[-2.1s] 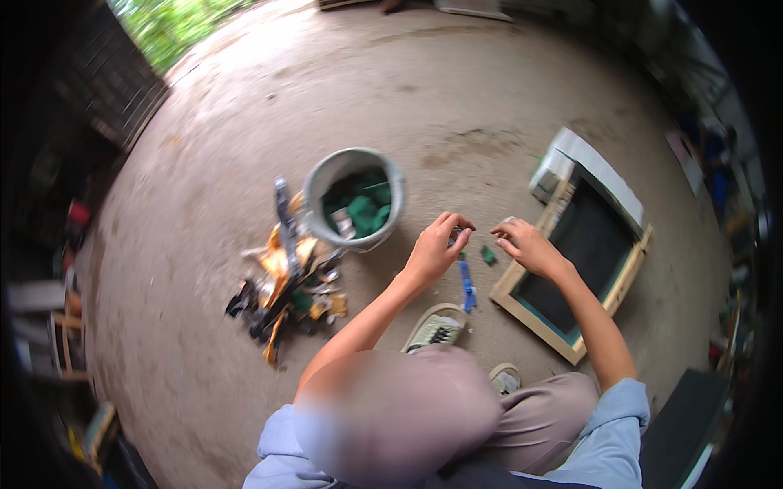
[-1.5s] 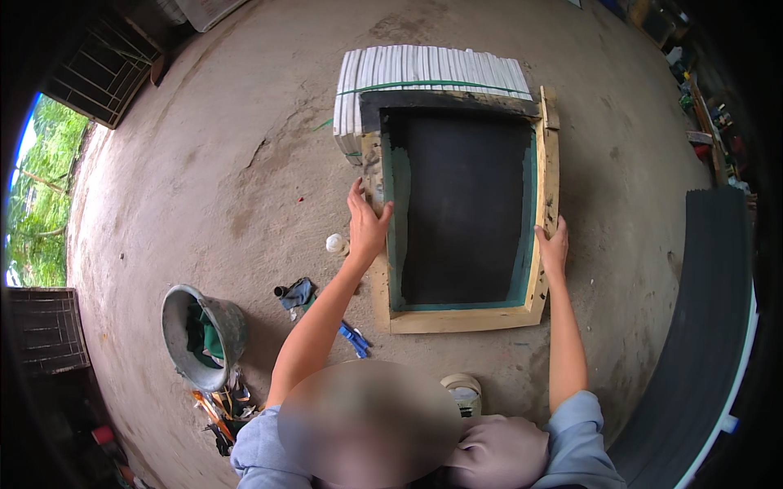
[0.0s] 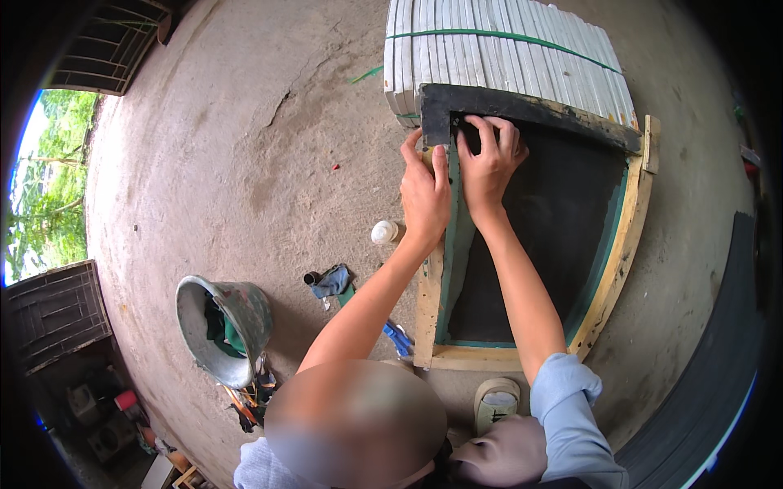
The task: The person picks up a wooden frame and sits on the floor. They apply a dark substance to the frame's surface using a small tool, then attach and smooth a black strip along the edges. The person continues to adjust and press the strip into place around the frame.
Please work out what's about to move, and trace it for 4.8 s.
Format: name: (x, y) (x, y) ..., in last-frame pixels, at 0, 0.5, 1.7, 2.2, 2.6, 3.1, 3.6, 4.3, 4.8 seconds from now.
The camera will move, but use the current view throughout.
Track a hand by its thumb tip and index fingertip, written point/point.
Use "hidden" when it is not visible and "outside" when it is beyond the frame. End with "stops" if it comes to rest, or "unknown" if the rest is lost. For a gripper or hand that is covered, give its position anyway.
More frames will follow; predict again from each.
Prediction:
right hand: (460, 133)/(467, 123) (455, 127)/(460, 125) (456, 114)/(457, 134) (454, 114)/(460, 132) (455, 120)/(468, 143) (459, 120)/(469, 141) (442, 107)/(454, 134) (443, 124)/(451, 147) (435, 107)/(450, 140)

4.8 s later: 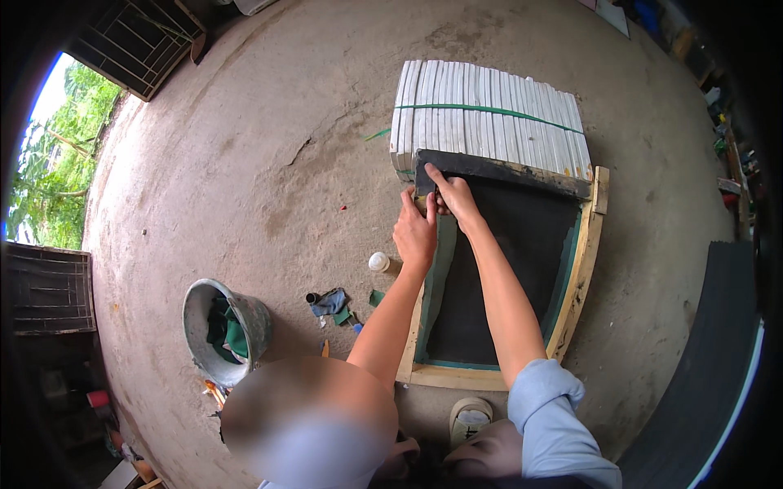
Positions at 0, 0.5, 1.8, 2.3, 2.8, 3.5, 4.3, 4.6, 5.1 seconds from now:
left hand: (431, 194)/(410, 190) (431, 195)/(412, 191) (411, 194)/(398, 184) (427, 198)/(403, 178) (460, 208)/(462, 190) (533, 195)/(536, 194) (553, 205)/(564, 201) stops
right hand: (428, 166)/(437, 192) (435, 169)/(439, 189) (410, 176)/(422, 170) (575, 235)/(582, 222) (576, 226)/(597, 212) stops

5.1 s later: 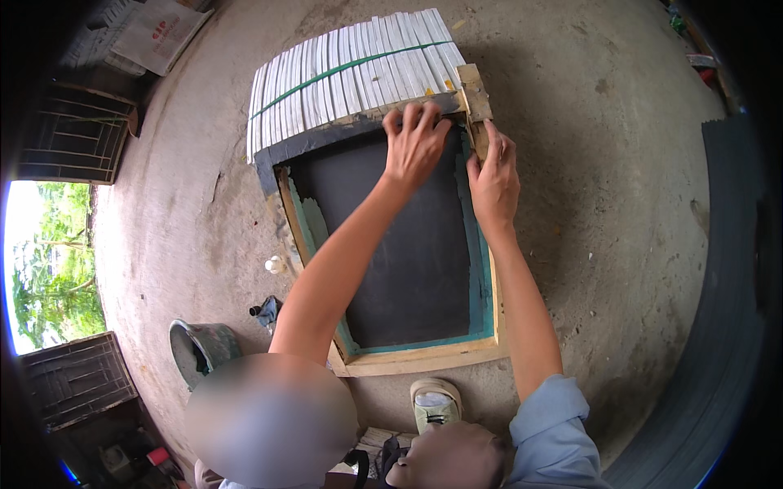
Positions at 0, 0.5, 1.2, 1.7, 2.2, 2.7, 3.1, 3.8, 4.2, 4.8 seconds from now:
wooden frame with black screen: (394, 233) (390, 234) (400, 239) (383, 239) (376, 234) (377, 234) (391, 232) (402, 235) (401, 236) (400, 241)
left hand: (441, 136)/(448, 125) (436, 125)/(444, 124) (331, 192)/(326, 179) (305, 192)/(269, 178) (302, 189)/(269, 176) (308, 189)/(275, 175) (309, 199)/(295, 179) (313, 161)/(305, 162) (310, 168)/(302, 164) (316, 166)/(306, 168)
right hand: (477, 153)/(493, 122) (477, 152)/(493, 121) (482, 148)/(496, 122) (362, 165)/(355, 154) (325, 158)/(323, 155) (322, 166)/(315, 160) (319, 142)/(317, 127) stops

